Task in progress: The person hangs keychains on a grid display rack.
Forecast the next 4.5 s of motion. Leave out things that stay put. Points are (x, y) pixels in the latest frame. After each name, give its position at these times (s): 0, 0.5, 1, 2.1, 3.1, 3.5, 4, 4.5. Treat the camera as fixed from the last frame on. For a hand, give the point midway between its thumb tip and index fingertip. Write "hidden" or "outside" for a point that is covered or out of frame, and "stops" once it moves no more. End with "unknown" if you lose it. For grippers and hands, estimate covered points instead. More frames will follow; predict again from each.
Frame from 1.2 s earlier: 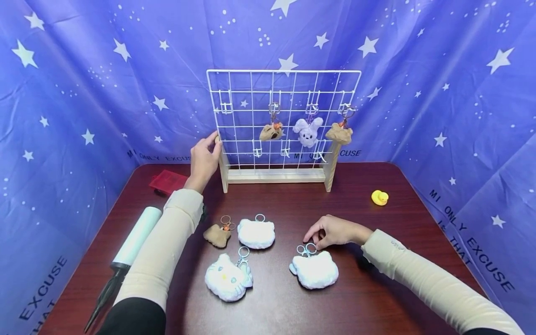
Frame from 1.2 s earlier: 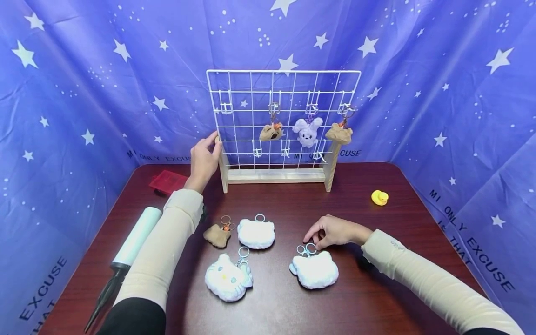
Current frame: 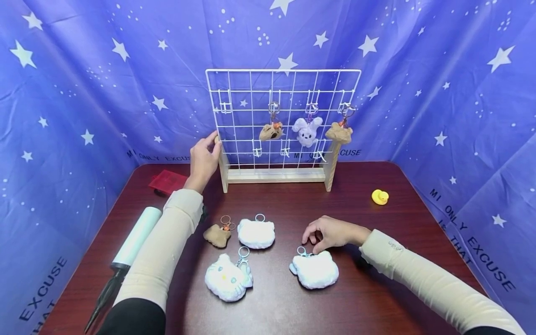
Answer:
white cat plush keychain: (316, 269) (316, 269) (316, 269) (315, 266) (302, 228) (295, 211) (287, 190) (271, 180)
right hand: (313, 251) (313, 247) (315, 252) (313, 234) (307, 206) (302, 191) (294, 168) (276, 153)

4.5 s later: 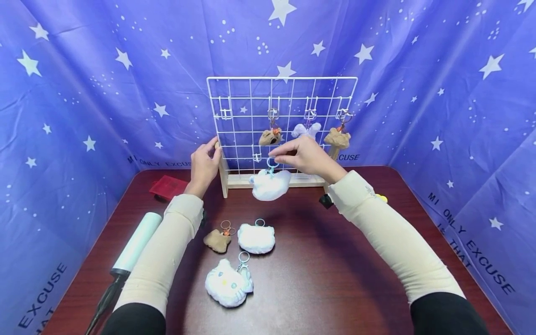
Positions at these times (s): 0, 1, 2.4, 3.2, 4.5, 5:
white cat plush keychain: (271, 184) (245, 156) (227, 145) stops
left hand: (222, 141) (222, 141) (220, 149) (216, 147) (264, 213) (266, 222)
right hand: (276, 157) (246, 125) (233, 114) (264, 136) (335, 181) (336, 179)

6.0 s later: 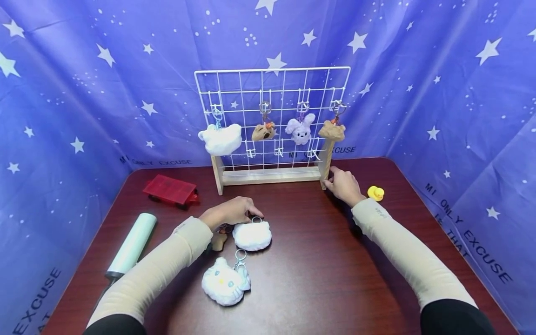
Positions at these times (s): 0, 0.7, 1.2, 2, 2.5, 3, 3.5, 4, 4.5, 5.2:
white cat plush keychain: (253, 234) (253, 234) (254, 240) (254, 239) (254, 228) (255, 213) (254, 199) (254, 186) (253, 180) (254, 180)
left hand: (260, 222) (259, 223) (259, 227) (257, 214) (258, 203) (258, 192) (256, 179) (254, 167) (255, 159) (254, 158)

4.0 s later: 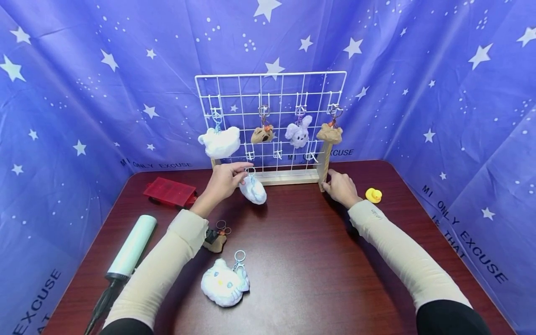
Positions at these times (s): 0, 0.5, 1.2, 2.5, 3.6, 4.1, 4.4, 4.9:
white cat plush keychain: (253, 188) (252, 181) (253, 182) (252, 176) stops
left hand: (253, 169) (254, 161) (253, 160) (239, 190) (223, 224) stops

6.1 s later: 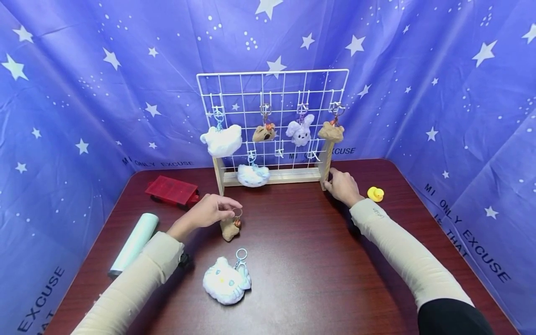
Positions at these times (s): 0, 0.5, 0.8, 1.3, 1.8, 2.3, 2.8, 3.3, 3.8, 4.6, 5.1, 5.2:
brown plush keychain: (229, 228) (245, 222) (249, 217) (260, 206) (267, 196) (272, 189) (276, 184) (278, 175) stops
left hand: (240, 212) (248, 205) (254, 200) (266, 192) (271, 180) (277, 173) (283, 167) (284, 159) (283, 157) (281, 163) (272, 175) (269, 177)

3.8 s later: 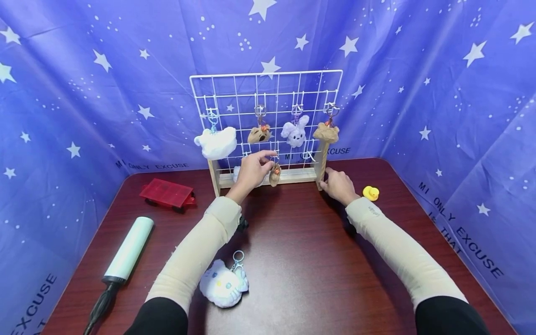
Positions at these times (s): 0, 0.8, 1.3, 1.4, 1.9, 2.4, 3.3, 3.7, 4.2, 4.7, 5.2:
left hand: (279, 158) (276, 164) (268, 176) (265, 178) (253, 190) (248, 211) (246, 238) (244, 249) (243, 253) (243, 257) (239, 257)

